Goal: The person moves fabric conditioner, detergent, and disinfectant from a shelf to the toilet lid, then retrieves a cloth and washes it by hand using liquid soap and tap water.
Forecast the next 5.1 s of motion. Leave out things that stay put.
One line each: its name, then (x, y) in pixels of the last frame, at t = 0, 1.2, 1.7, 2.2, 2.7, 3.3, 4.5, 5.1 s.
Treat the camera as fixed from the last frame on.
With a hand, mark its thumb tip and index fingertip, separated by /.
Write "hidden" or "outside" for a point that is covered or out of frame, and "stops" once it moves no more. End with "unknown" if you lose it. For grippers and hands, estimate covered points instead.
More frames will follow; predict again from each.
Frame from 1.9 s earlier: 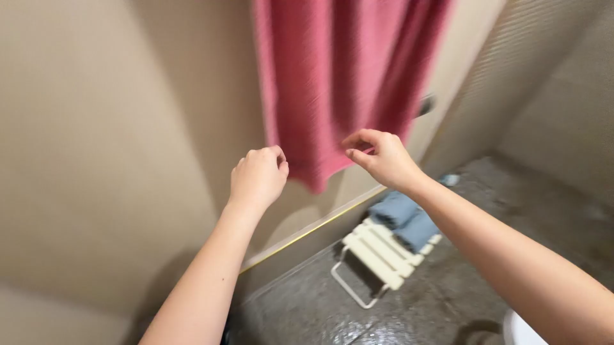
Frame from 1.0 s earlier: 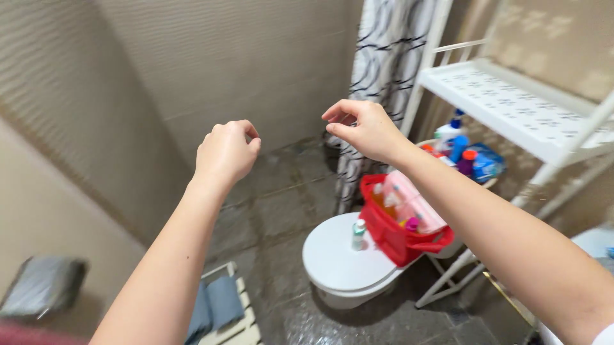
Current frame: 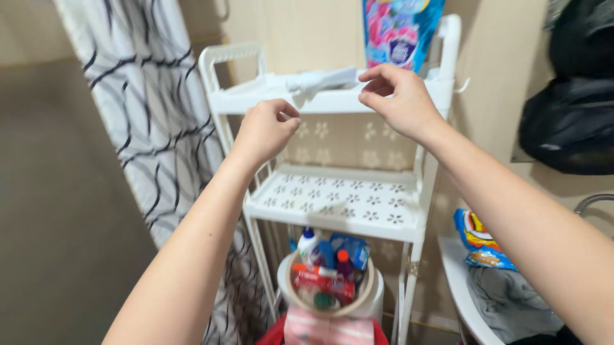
blue Surf fabric conditioner pouch: (400, 27) outside (340, 45) (286, 155) (270, 227) (235, 328) outside outside
left hand: (297, 120)/(296, 116) (381, 27)/(353, 21) (314, 4)/(317, 6) (271, 144)/(273, 136) (248, 256)/(251, 247) outside outside outside
right hand: (361, 95)/(362, 80) outside unknown

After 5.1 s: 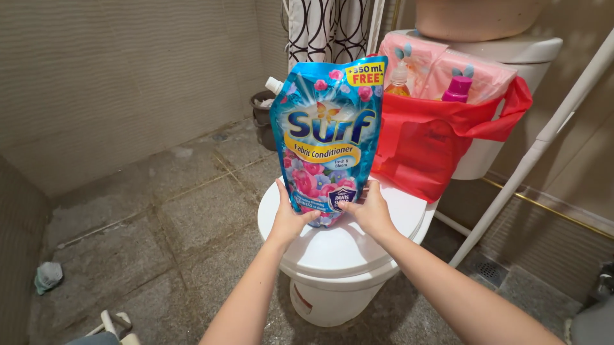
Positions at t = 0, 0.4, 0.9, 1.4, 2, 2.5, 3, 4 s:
blue Surf fabric conditioner pouch: (326, 142) (327, 144) (348, 139) stops
left hand: (320, 213)/(277, 180) (324, 220)/(273, 184) (380, 55)/(370, 5) unknown
right hand: (341, 203)/(360, 183) (349, 202)/(377, 178) (469, 49)/(486, 36) unknown

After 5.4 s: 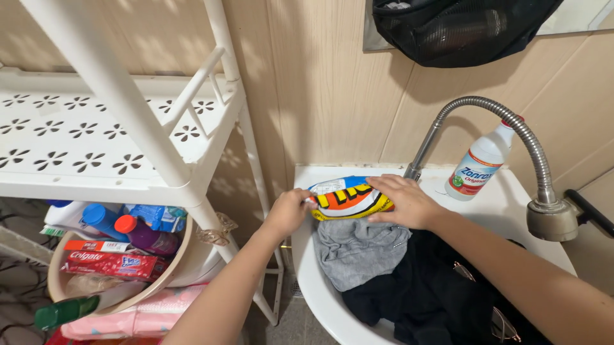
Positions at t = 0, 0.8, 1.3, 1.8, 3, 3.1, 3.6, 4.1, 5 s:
blue and yellow Pride detergent bag: (347, 198) (297, 233) (130, 337) outside outside outside outside outside outside
left hand: (316, 204)/(315, 196) (170, 222)/(190, 201) outside outside outside outside outside outside outside
right hand: (374, 209)/(372, 180) (333, 197)/(328, 196) (163, 327)/(169, 313) outside outside outside outside/(165, 336) outside/(163, 339) outside

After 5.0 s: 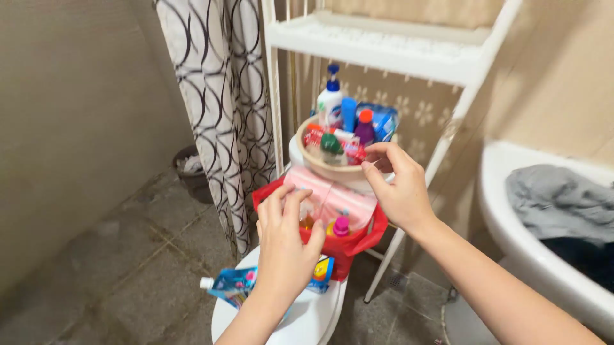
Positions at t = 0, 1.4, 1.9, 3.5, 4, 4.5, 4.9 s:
white Zonrox bottle with red cap: hidden outside outside outside (402, 62) (319, 258) (301, 286)
left hand: (320, 226)/(308, 194) outside outside outside (396, 156)/(365, 85) (285, 291)/(284, 239) (326, 337)/(315, 320)
right hand: (365, 165)/(369, 151) outside outside unknown

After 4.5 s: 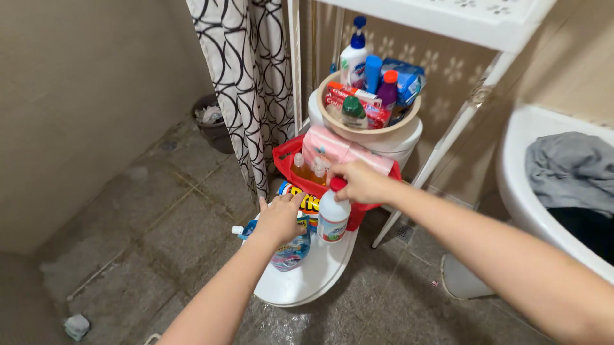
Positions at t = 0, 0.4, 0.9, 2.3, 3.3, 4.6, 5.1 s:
white Zonrox bottle with red cap: (334, 212) (317, 232) (320, 231) (321, 232) (319, 216) hidden hidden
left hand: (304, 236)/(303, 194) (336, 272)/(327, 259) (338, 253)/(322, 239) (337, 252)/(327, 235) (356, 230)/(352, 217) outside outside
right hand: (336, 201)/(330, 183) (319, 223)/(313, 208) (316, 212)/(312, 197) (322, 215)/(314, 189) (338, 162)/(331, 144) outside outside

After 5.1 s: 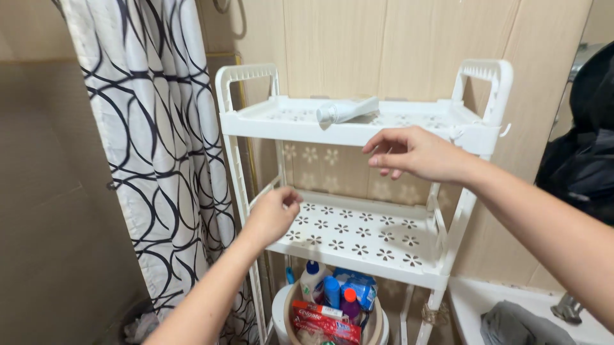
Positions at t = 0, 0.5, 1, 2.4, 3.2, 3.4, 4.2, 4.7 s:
red Colgate toothpaste box: (326, 323) (326, 323) (326, 323) (326, 323) (311, 309) (321, 296) (315, 312) (313, 315)
left hand: (294, 206)/(296, 201) (336, 326)/(339, 320) outside outside outside/(291, 324) (301, 342)/(289, 322) outside/(283, 330) outside/(279, 333)
right hand: (373, 162)/(365, 157) (411, 291)/(404, 286) outside (374, 323)/(370, 320) (332, 335)/(332, 309) (342, 328)/(345, 302) (336, 342)/(337, 316) (335, 343)/(339, 311)

